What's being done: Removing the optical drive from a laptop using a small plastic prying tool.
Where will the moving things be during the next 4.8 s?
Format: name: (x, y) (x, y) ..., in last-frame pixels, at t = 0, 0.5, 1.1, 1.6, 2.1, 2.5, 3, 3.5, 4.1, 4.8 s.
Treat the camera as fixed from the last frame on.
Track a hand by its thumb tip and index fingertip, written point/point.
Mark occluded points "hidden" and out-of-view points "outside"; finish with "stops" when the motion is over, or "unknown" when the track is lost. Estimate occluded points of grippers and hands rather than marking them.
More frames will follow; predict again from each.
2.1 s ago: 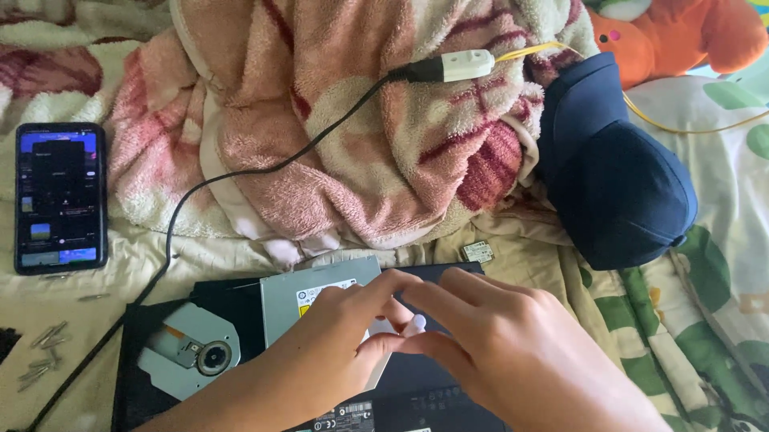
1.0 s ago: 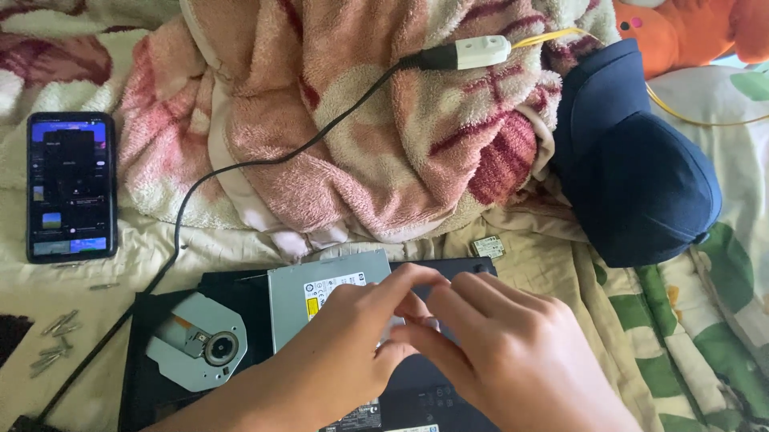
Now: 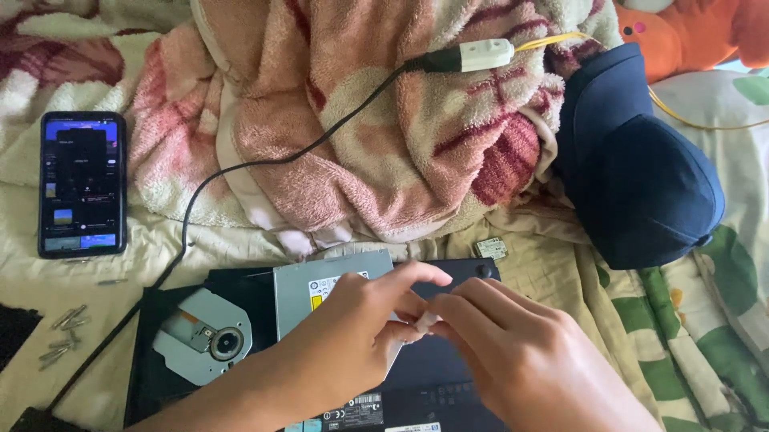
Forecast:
white precision screwdriver: (424, 322) (421, 332) (431, 333) (442, 321) (436, 325) (431, 329) (427, 331) (423, 332) (413, 334) (425, 323)
left hand: (406, 326)/(452, 289) (439, 351)/(451, 283) (417, 336)/(461, 289) (430, 331)/(450, 291) (426, 348)/(445, 284) (405, 330)/(454, 290) (399, 391)/(399, 282) (381, 397)/(396, 286) (368, 400)/(387, 288) (424, 335)/(405, 345)
right hand: (437, 327)/(432, 314) (425, 330)/(441, 328) (435, 342)/(427, 322) (412, 321)/(444, 310) (414, 313)/(446, 328) (435, 344)/(424, 314) (403, 305)/(466, 344) (466, 331)/(426, 321) (415, 331)/(453, 343) (429, 327)/(430, 292)

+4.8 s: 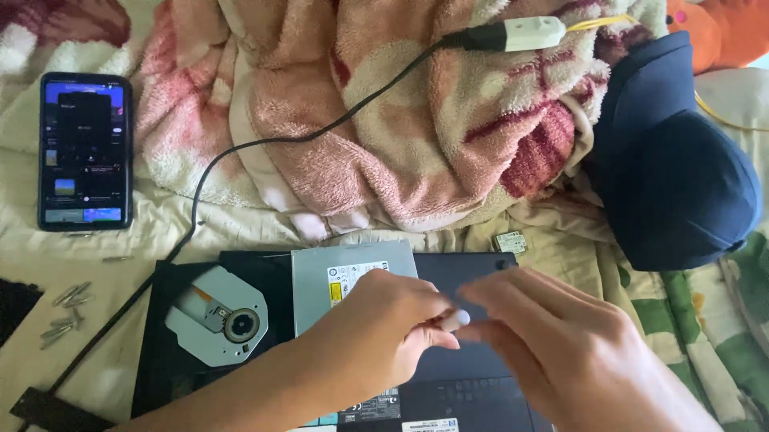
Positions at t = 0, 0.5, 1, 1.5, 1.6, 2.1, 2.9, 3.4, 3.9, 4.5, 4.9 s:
white precision screwdriver: (454, 320) (456, 322) (438, 327) (444, 329) (445, 329) (451, 331) (450, 329) (450, 323) (449, 332) (451, 316) (495, 301)
left hand: (449, 331)/(430, 342) (452, 330)/(457, 342) (450, 346)/(446, 342) (456, 351)/(457, 337) (449, 341)/(457, 330) (461, 368)/(448, 331) (439, 339)/(454, 350) (434, 332)/(452, 339) (443, 340)/(458, 330) (421, 325)/(456, 291) (430, 395)/(422, 231)
right hand: (463, 326)/(464, 289) (472, 317)/(471, 325) (472, 332)/(488, 355) (454, 326)/(496, 350) (454, 326)/(477, 331) (468, 329)/(479, 337) (460, 333)/(473, 332) (449, 337)/(467, 330) (459, 330)/(482, 333) (441, 328)/(446, 296) (504, 294)/(505, 286)

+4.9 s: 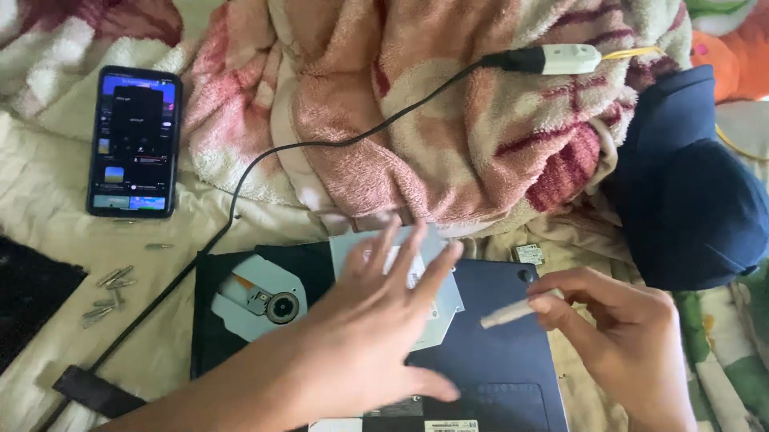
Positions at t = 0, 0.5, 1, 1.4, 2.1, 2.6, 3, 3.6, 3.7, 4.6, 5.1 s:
white precision screwdriver: (520, 310) (552, 305) (549, 298) (538, 294) (550, 295) (589, 299) (586, 300) (567, 290) (569, 288) (565, 312) (584, 304)
silver optical drive with open tray: (330, 300) (336, 305) (372, 313) (370, 324) (336, 274) (383, 365) (383, 354) (379, 366) (374, 362) (331, 350) (315, 345)
left hand: (453, 397)/(454, 239) (415, 372)/(431, 226) (433, 397)/(446, 223) (429, 427)/(453, 243) (320, 133)/(416, 152) (409, 269)/(405, 277) (417, 262)/(441, 308) (418, 326)/(402, 233) (395, 388)/(385, 268) (441, 416)/(427, 322) (400, 315)/(395, 262)
right hand: (530, 304)/(530, 297) (573, 260)/(588, 306) (570, 244)/(567, 295) (562, 243)/(546, 287) (576, 242)/(555, 285) (611, 240)/(592, 300) (611, 237)/(585, 287) (604, 246)/(573, 271) (607, 248)/(573, 268) (591, 276)/(563, 294) (617, 267)/(590, 283)

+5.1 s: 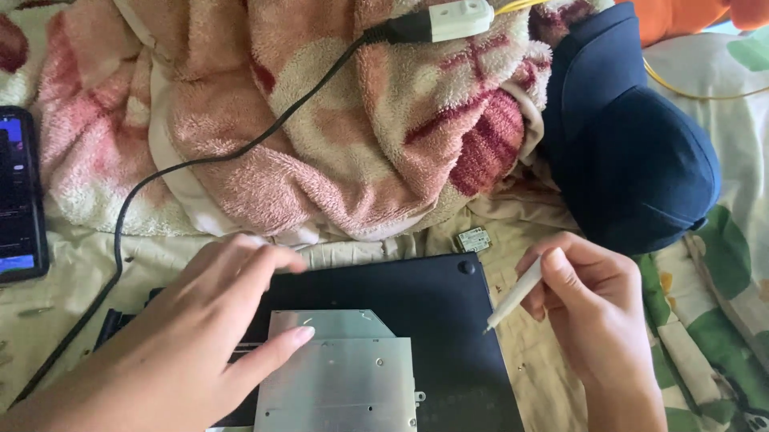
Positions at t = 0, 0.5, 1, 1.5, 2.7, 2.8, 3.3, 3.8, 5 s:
white precision screwdriver: (517, 294) (530, 271) (546, 284) (549, 347) (414, 379) (419, 370) (425, 378) (427, 372) (422, 371)
left hand: (312, 344)/(305, 281) (341, 418)/(303, 392) (331, 414)/(291, 388) (323, 412)/(283, 385) (383, 418)/(387, 404) (382, 396)/(382, 387) (355, 328)/(362, 313) (358, 323)/(372, 315) (365, 328)/(365, 312)
right hand: (544, 248)/(522, 269) (566, 244)/(546, 259) (555, 276)/(557, 283) (545, 322)/(546, 336) (439, 349)/(439, 359) (455, 341)/(452, 349) (479, 408)/(458, 385) (472, 414)/(460, 383) (457, 386)/(449, 405)

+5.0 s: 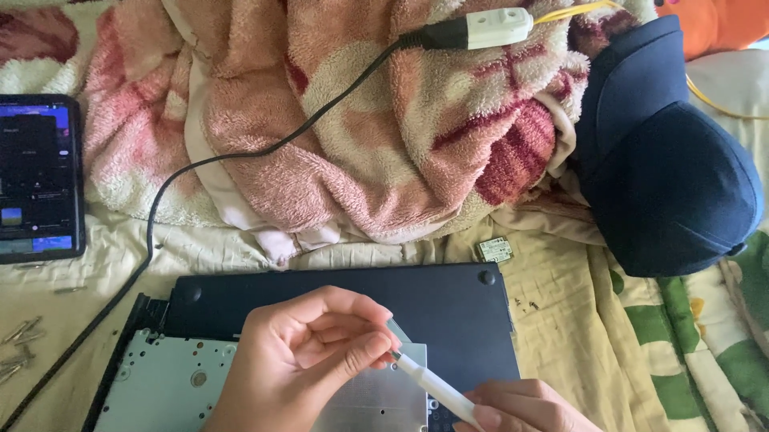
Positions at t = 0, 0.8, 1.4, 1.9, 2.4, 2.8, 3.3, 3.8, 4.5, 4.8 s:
white precision screwdriver: (439, 389) (446, 409) outside outside outside (446, 431) outside outside outside outside
left hand: (388, 345)/(388, 328) (394, 380)/(425, 384) outside/(452, 422) outside/(446, 426) (401, 431)/(446, 425) (404, 429)/(442, 424) (442, 426)/(444, 431) outside/(468, 430) (409, 418)/outside outside/(454, 419)

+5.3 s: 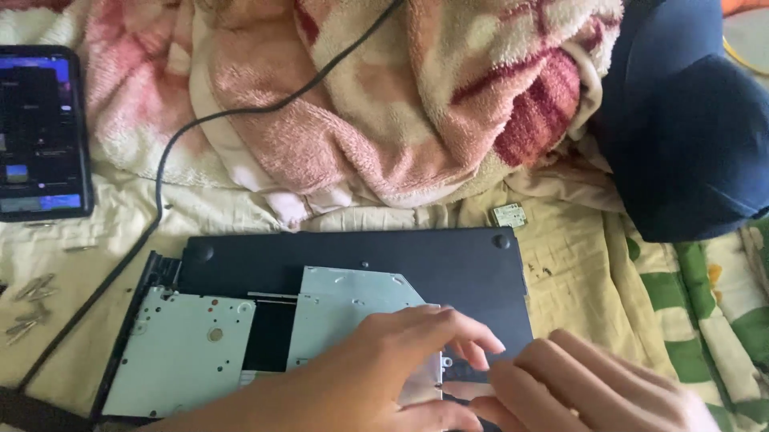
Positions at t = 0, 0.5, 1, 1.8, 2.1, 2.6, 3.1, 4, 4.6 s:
white precision screwdriver: (471, 390) (477, 383) (481, 388) (466, 385) (469, 389) (441, 399) (588, 389) (627, 379) (567, 390)
left hand: (477, 407)/(496, 355) (465, 395)/(505, 345) (462, 391)/(512, 345) (450, 385)/(512, 345) (425, 391)/(485, 398) (402, 392)/(490, 297) (377, 361)/(473, 291) (447, 376)/(491, 326) (469, 404)/(486, 389)
right hand: (472, 377)/(504, 397) (477, 400)/(475, 375) (479, 401)/(486, 380) (476, 394)/(461, 378) (466, 391)/(469, 383) (440, 376)/(476, 413) (647, 402)/(621, 420) (677, 380)/(660, 394) (648, 399)/(622, 386)

